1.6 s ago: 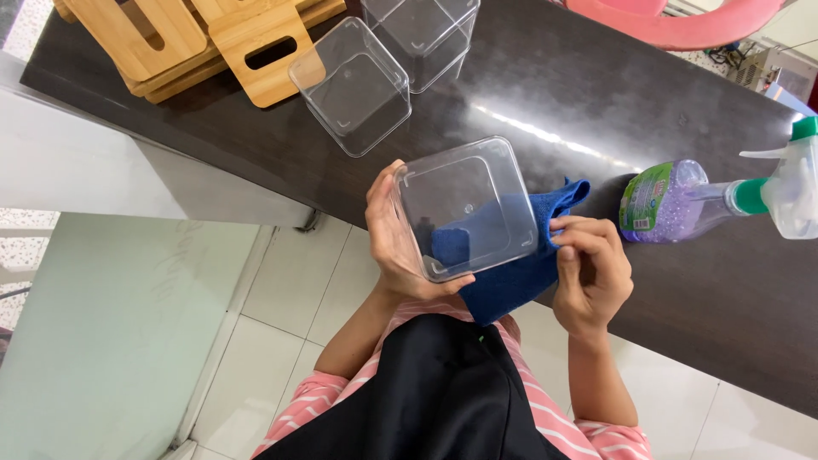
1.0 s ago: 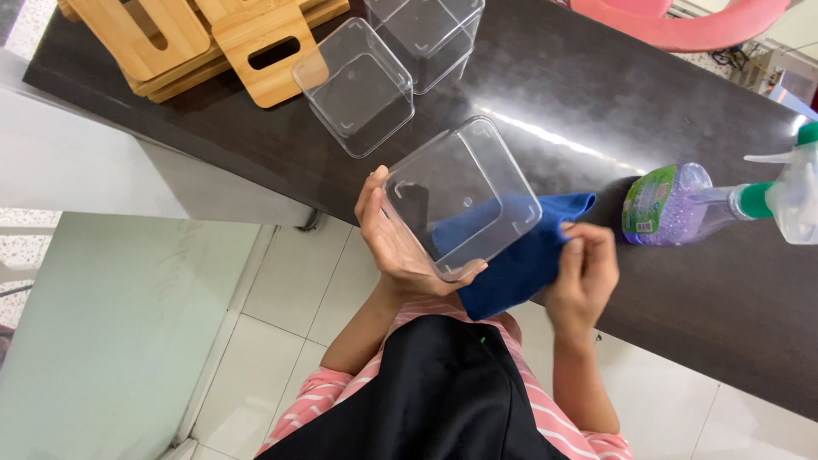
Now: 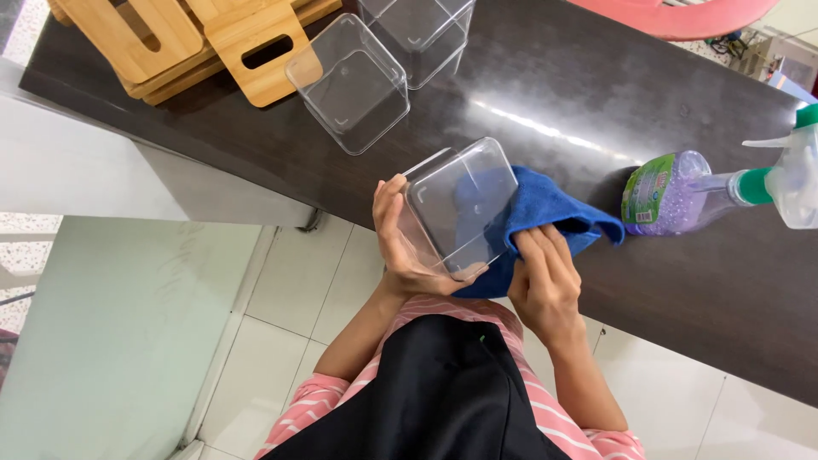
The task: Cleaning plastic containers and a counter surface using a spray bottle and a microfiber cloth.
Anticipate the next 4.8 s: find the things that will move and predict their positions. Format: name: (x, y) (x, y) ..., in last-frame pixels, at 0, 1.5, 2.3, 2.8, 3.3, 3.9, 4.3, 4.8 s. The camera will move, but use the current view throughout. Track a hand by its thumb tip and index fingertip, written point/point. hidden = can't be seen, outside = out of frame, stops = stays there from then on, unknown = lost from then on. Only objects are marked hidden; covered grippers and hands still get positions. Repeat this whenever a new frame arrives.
clear square plastic container: (455, 208) (459, 216) (470, 181) (478, 183) (466, 214) (475, 223) stops
blue microfiber cloth: (537, 224) (525, 235) (521, 233) (523, 209) (523, 205) (534, 214) (537, 201) (528, 220)
left hand: (490, 254)/(401, 196) (493, 279)/(395, 194) (480, 263)/(414, 173) (496, 244)/(444, 173) (503, 265)/(451, 184) (513, 277)/(467, 192) (513, 251)/(478, 193) (510, 272)/(461, 197)
right hand: (534, 248)/(511, 231) (550, 252)/(539, 243) (491, 274)/(462, 259) (490, 263)/(460, 256) (504, 207)/(478, 199) (523, 212)/(497, 215) (503, 220)/(476, 215) (523, 202)/(498, 188)

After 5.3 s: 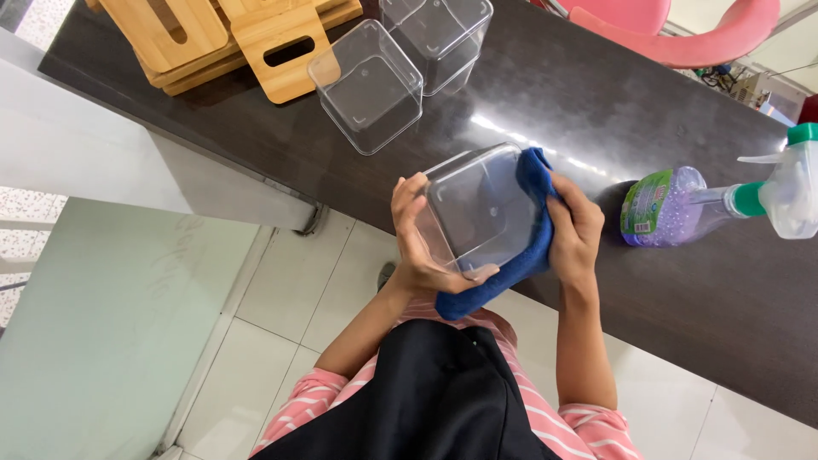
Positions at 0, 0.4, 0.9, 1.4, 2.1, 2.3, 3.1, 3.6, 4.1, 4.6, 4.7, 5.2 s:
clear square plastic container: (476, 211) (472, 212) (467, 235) (470, 240) (469, 241) (465, 242) (467, 245) (468, 249) (463, 237) (461, 208) (464, 209) (472, 196)
blue microfiber cloth: (524, 243) (510, 242) (517, 234) (521, 237) (517, 239) (517, 241) (546, 244) (537, 244) (526, 218) (514, 215) (518, 220) (525, 222)
left hand: (502, 261)/(428, 197) (504, 267)/(423, 194) (481, 299)/(440, 244) (469, 324)/(447, 262) (494, 302)/(445, 256) (484, 316)/(441, 255) (454, 331)/(427, 263) (471, 327)/(429, 245) (471, 290)/(424, 227) (480, 257)/(429, 186) (490, 261)/(430, 182) (500, 252)/(433, 176)
right hand: (551, 198)/(538, 177) (539, 214)/(510, 201) (546, 219)/(517, 207) (541, 231)/(541, 203) (541, 218)/(536, 201) (542, 213)/(525, 204) (596, 228)/(578, 209) (585, 219)/(560, 202) (550, 226)/(534, 194) (472, 305)/(476, 275) (522, 288)/(501, 276) (534, 273)/(506, 248)

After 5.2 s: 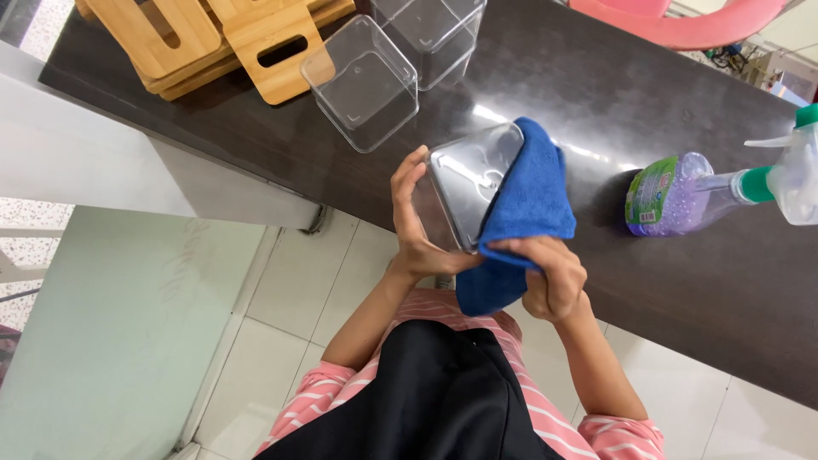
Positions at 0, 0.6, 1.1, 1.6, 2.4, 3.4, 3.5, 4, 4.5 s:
clear square plastic container: (469, 187) (482, 191) (487, 195) (477, 184) (449, 146) (465, 157) (472, 159) (515, 214) (508, 222)
blue microfiber cloth: (524, 211) (526, 222) (530, 223) (531, 215) (549, 215) (556, 227) (541, 238) (493, 232) (495, 252)
left hand: (500, 242)/(428, 167) (507, 248)/(448, 167) (509, 245)/(457, 171) (508, 238)/(443, 157) (371, 151)/(431, 142) (387, 169)/(447, 154) (386, 176)/(441, 155) (446, 272)/(458, 168) (434, 258)/(460, 165)
right hand: (535, 262)/(506, 238) (526, 256)/(506, 226) (551, 234)/(525, 224) (521, 265)/(507, 249) (600, 215)/(632, 186) (608, 209)/(613, 202) (566, 238)/(572, 200) (500, 241)/(505, 228) (547, 254)/(536, 241)

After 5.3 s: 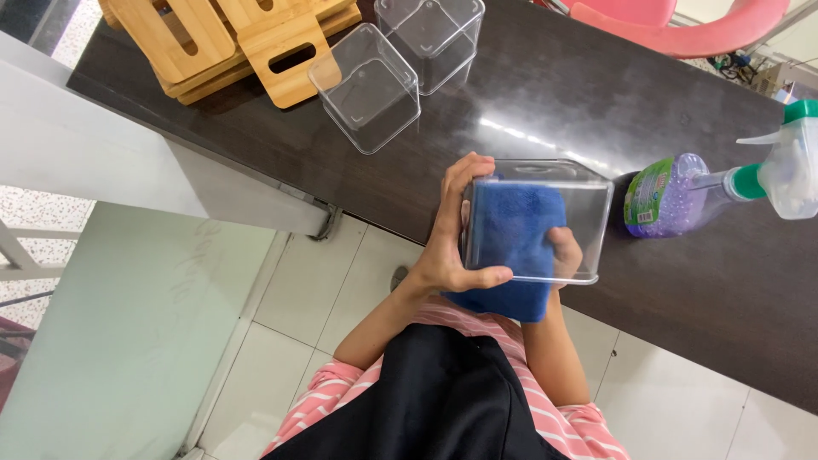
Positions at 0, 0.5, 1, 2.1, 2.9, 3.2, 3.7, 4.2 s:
clear square plastic container: (534, 224) (530, 226) (542, 205) (525, 214) (551, 232) (547, 230) (547, 221) (523, 225)
blue microfiber cloth: (511, 247) (519, 262) (521, 250) (521, 264) (530, 272) (534, 276) (522, 273) (532, 292)
left hand: (516, 281)/(495, 169) (493, 286)/(484, 178) (555, 260)/(510, 166) (504, 281)/(465, 190) (569, 305)/(500, 190) (555, 310)/(484, 188) (554, 293)/(487, 198) (520, 314)/(463, 195)
right hand: (510, 244)/(534, 208) (512, 235)/(537, 201) (541, 247)/(561, 220) (550, 254)/(575, 229) (541, 252)/(571, 229) (538, 252)/(571, 231) (533, 250)/(570, 231) (532, 251)/(574, 234)

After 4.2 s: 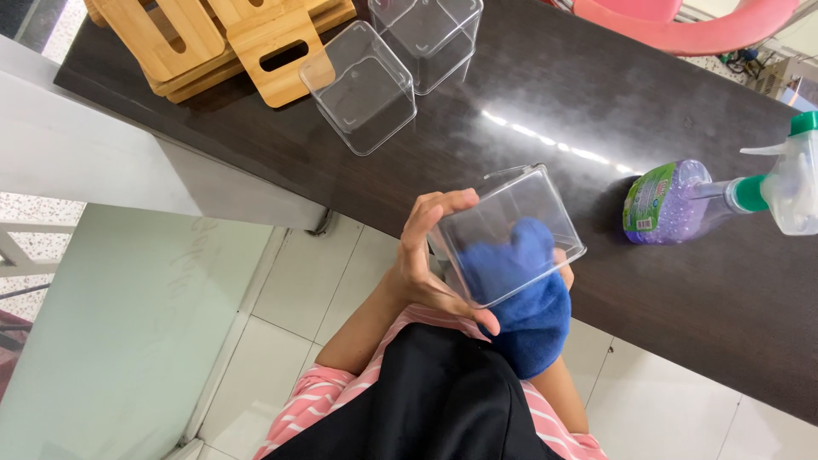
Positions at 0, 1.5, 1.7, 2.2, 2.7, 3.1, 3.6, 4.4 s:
clear square plastic container: (507, 236) (460, 213) (459, 226) (470, 242) (448, 260) (443, 235) (471, 168) (511, 194)
blue microfiber cloth: (524, 294) (594, 294) (504, 235) (542, 246) (496, 229) (502, 247) (507, 218) (571, 186)
left hand: (505, 326)/(445, 208) (468, 276)/(401, 206) (479, 281)/(422, 220) (470, 310)/(404, 225) (461, 317)/(401, 234) (431, 309)/(345, 208) (393, 208)/(384, 151) (434, 200)/(443, 157)
right hand: (524, 253)/(567, 235) (669, 326)/(685, 262) (498, 273)/(492, 229) (562, 218)/(552, 187) (493, 263)/(467, 239) (511, 243)/(520, 217) (524, 212)/(549, 200) (638, 176)/(621, 162)

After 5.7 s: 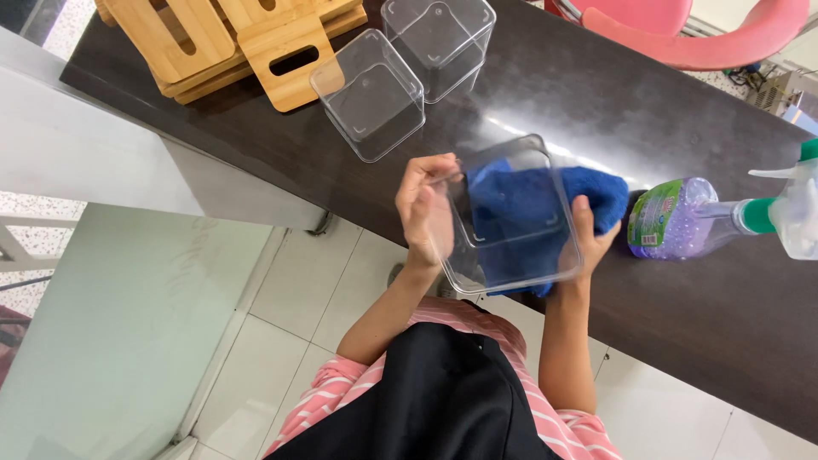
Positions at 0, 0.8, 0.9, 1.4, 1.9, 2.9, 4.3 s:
clear square plastic container: (504, 215) (289, 164) (278, 160) (277, 136) (263, 133) (326, 151) (326, 151)
blue microfiber cloth: (539, 220) (559, 176) (555, 175) (519, 151) (426, 279) (669, 322) outside
left hand: (425, 185)/(452, 159) (345, 201)/(336, 191) (335, 200)/(324, 188) (334, 195)/(323, 171) (318, 186)/(315, 173) (608, 213)/(614, 171) (711, 227)/(664, 125)
right hand: (572, 196)/(598, 194) (559, 191)/(550, 158) (537, 208)/(532, 168) (503, 191)/(494, 138) (448, 297)/(429, 278) (735, 332)/(775, 332) outside

